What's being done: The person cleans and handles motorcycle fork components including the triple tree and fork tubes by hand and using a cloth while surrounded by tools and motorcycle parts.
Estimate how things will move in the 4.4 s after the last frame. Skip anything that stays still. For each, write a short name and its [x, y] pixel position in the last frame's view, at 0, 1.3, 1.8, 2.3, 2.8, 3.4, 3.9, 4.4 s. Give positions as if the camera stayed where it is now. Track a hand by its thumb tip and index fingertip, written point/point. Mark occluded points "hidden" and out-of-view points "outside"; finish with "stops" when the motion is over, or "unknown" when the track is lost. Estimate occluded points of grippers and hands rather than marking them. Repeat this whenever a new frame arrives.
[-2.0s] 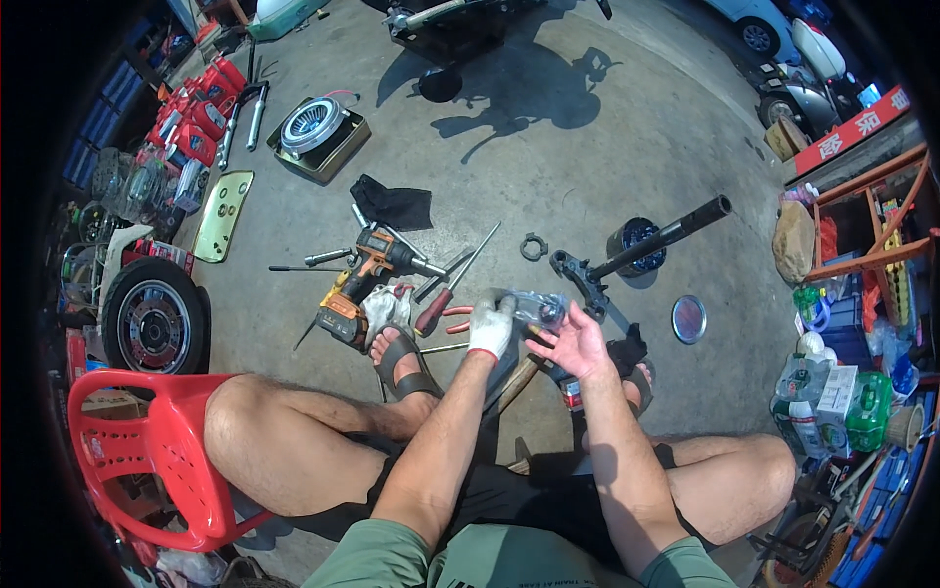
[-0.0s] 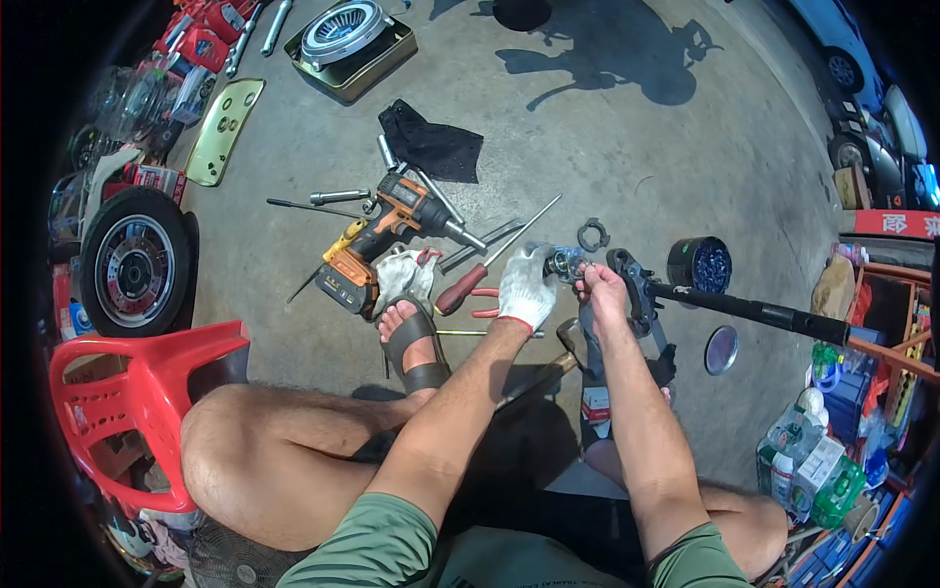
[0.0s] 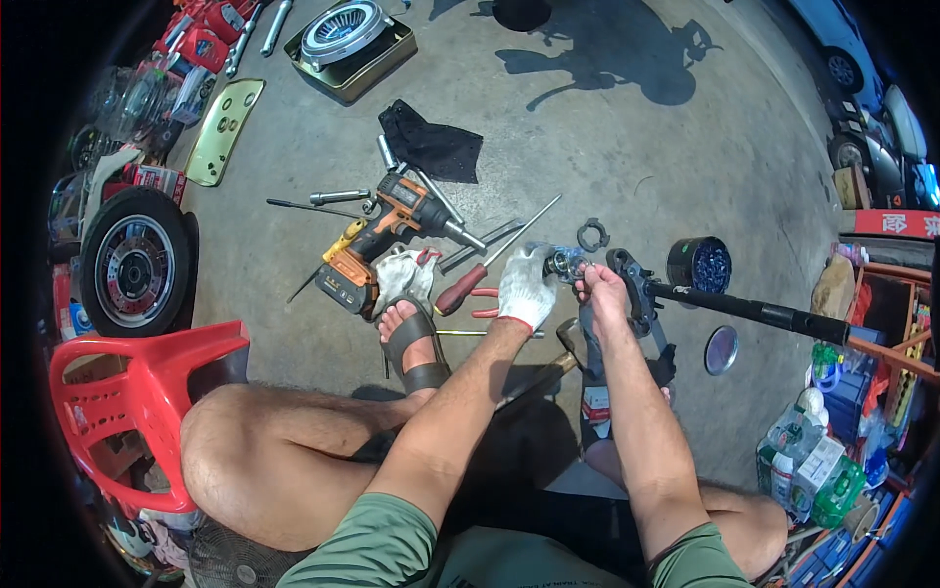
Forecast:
steel bearing race ring: hidden hidden [548, 274] [548, 270] [581, 285] [588, 307] [593, 316] [850, 340]
left hand: [549, 275]/[550, 251] [553, 300]/[537, 269] [548, 290]/[533, 265] [560, 279]/[541, 255] [577, 295]/[571, 269] [580, 318]/[587, 292] [585, 326]/[587, 302] [577, 321]/[581, 300]
right hand: [586, 266]/[578, 267] [588, 273]/[589, 280] [588, 270]/[592, 268] [585, 271]/[583, 268] [590, 293]/[593, 280] [581, 319]/[601, 300] [587, 324]/[610, 312] [827, 349]/[862, 335]

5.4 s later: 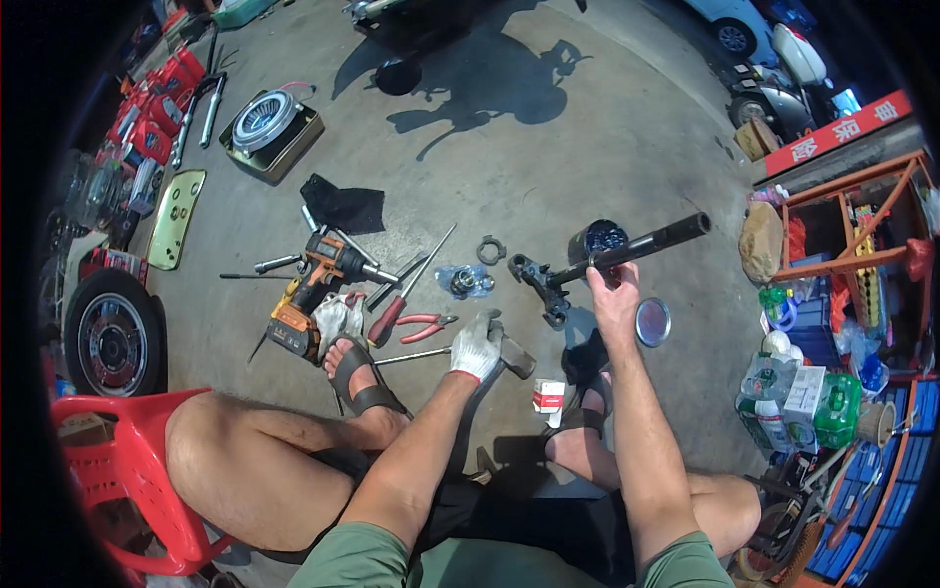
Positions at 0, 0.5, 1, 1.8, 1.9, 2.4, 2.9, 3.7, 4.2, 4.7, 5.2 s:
steel bearing race ring: [605, 263] [566, 279] [558, 280] hidden hidden hidden hidden hidden hidden hidden hidden
right hand: [590, 272]/[604, 263] [557, 288]/[570, 273] [552, 290]/[566, 274] [555, 298]/[573, 280] [566, 301]/[584, 284] [600, 327]/[611, 315] [607, 338]/[614, 330] [590, 356]/[602, 343] [580, 368]/[593, 348] [580, 356]/[590, 355] [582, 353]/[589, 354]

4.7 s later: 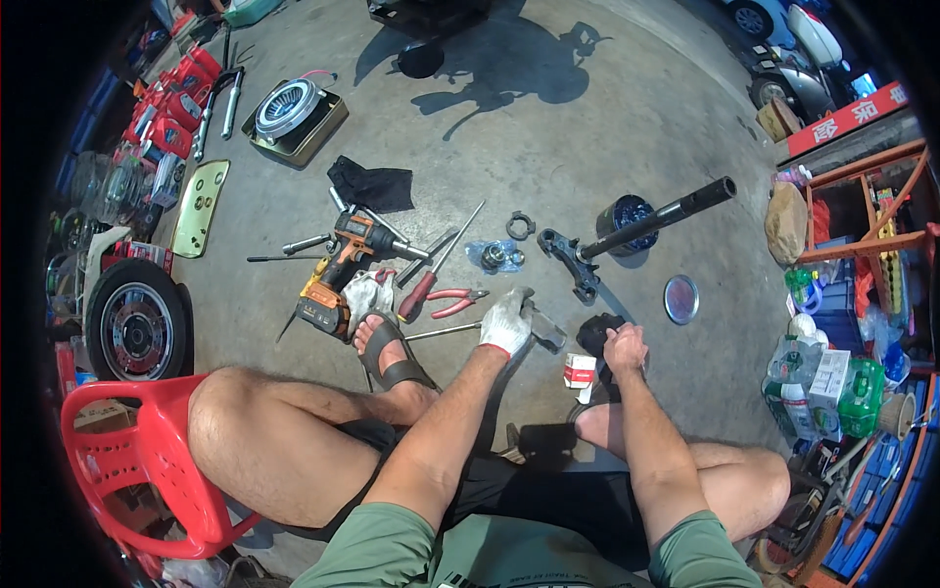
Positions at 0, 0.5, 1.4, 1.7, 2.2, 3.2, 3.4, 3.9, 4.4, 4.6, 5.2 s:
white work glove with red cuff: [370, 293] [370, 293] [370, 293] [370, 293] [370, 293] [370, 293] [370, 293] [389, 248] [538, 298] [538, 295] [514, 297]
left hand: [529, 303]/[528, 294] [529, 305]/[529, 294] [535, 304]/[537, 293] [537, 307]/[535, 292] [530, 306]/[532, 296] [489, 291]/[484, 288] [434, 265]/[419, 259] [393, 245]/[379, 247] [538, 321]/[524, 297] [537, 309]/[523, 309] [506, 306]/[504, 302]
right hand: [612, 333]/[622, 332] [614, 330]/[622, 331] [628, 314]/[637, 298] [627, 311]/[632, 294] [617, 311]/[617, 299] [605, 312]/[604, 303] [601, 315]/[599, 306] [555, 307]/[555, 298] [543, 292]/[529, 308] [539, 307]/[533, 307] [538, 306]/[535, 294]

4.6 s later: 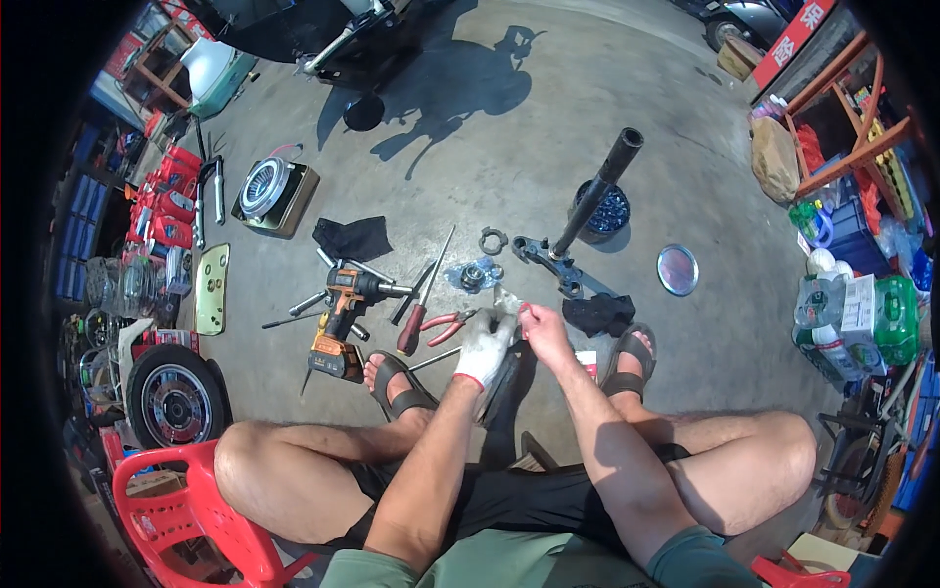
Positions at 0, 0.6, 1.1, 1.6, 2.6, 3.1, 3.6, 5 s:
white work glove with red cuff: [508, 306] [482, 313] [513, 297] [517, 320] hidden hidden hidden hidden
left hand: [509, 319]/[500, 322] [484, 323]/[483, 320] [529, 328]/[525, 328] [559, 345]/[552, 343] [566, 339]/[559, 348] [574, 343]/[576, 354] [574, 337]/[584, 358] [520, 358]/[512, 364]
right hand: [518, 316]/[513, 318] [505, 316]/[498, 306] [525, 311]/[515, 294] [517, 307]/[497, 308] [574, 257]/[533, 260] [607, 271]/[564, 268] [554, 299]/[562, 277] [666, 285]/[667, 285]

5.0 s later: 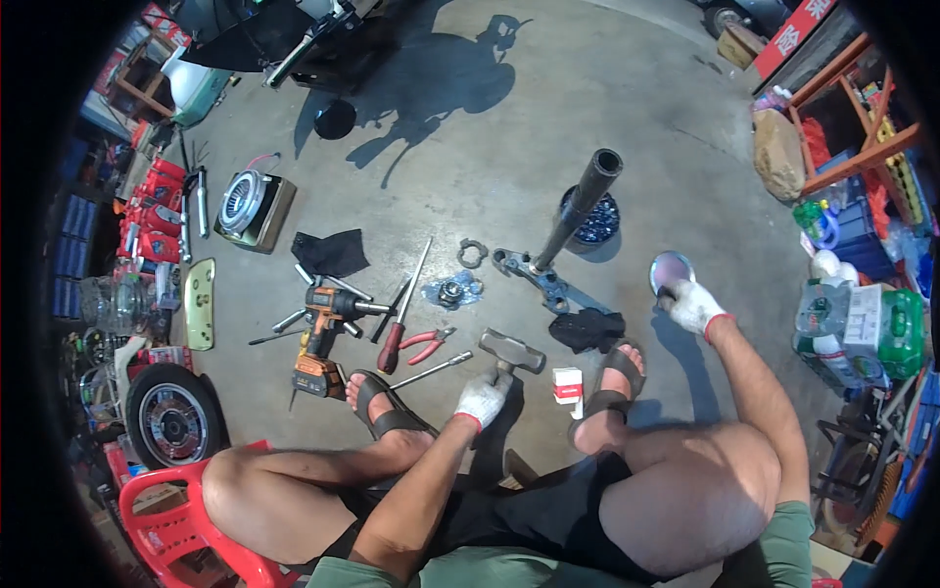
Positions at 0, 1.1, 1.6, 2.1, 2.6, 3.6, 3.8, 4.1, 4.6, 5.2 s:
dark notched lock nut: [472, 253] [472, 253] [468, 255] [472, 272] [510, 310] [527, 332] stops
left hand: [507, 374]/[500, 378] [462, 270]/[444, 259] [477, 269]/[448, 257] [479, 288]/[456, 265] [498, 319]/[514, 314] [520, 350]/[525, 327] [524, 351]/[528, 326] [527, 352]/[530, 327] [505, 336]/[527, 335] [499, 328]/[528, 341]
right hand: [664, 300]/[666, 299] [628, 300]/[634, 298] stops

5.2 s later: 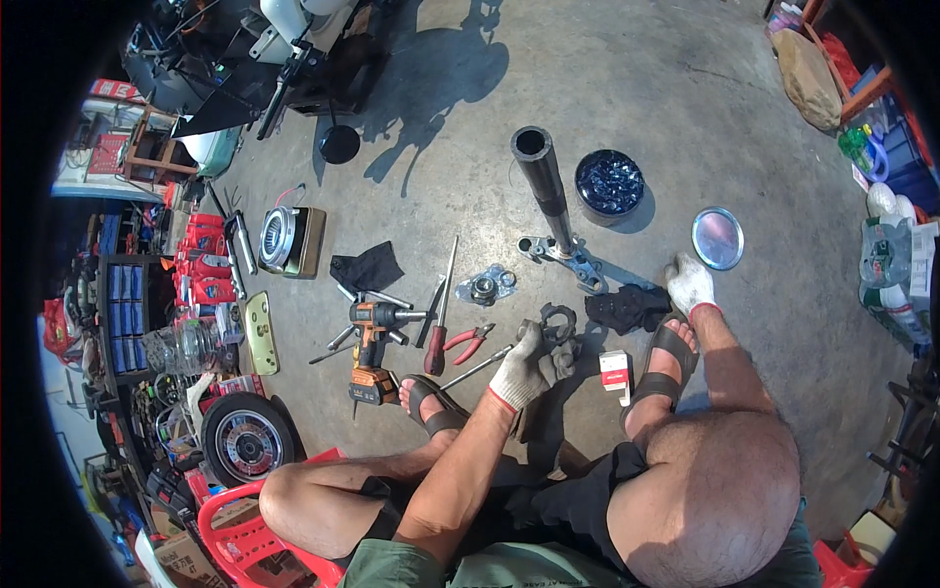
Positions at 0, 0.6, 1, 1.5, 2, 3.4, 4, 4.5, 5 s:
dark notched lock nut: [557, 323] [556, 328] [553, 329] [554, 330] [556, 329] [566, 332] [581, 332] [604, 350] [602, 355]
left hand: [528, 321]/[563, 329] [532, 320]/[561, 325] [533, 321]/[558, 328] [536, 321]/[560, 332] [538, 324]/[557, 329] [571, 349]/[576, 344] [584, 351]/[588, 352] [606, 361]/[615, 363] [605, 368]/[614, 363]
right hand: [672, 266]/[678, 263] [672, 266]/[677, 263] [672, 266]/[677, 264] [672, 266]/[677, 263] [672, 266]/[677, 263] [672, 266]/[677, 263] [594, 343]/[592, 321] [623, 334]/[618, 335] [617, 349]/[614, 338]

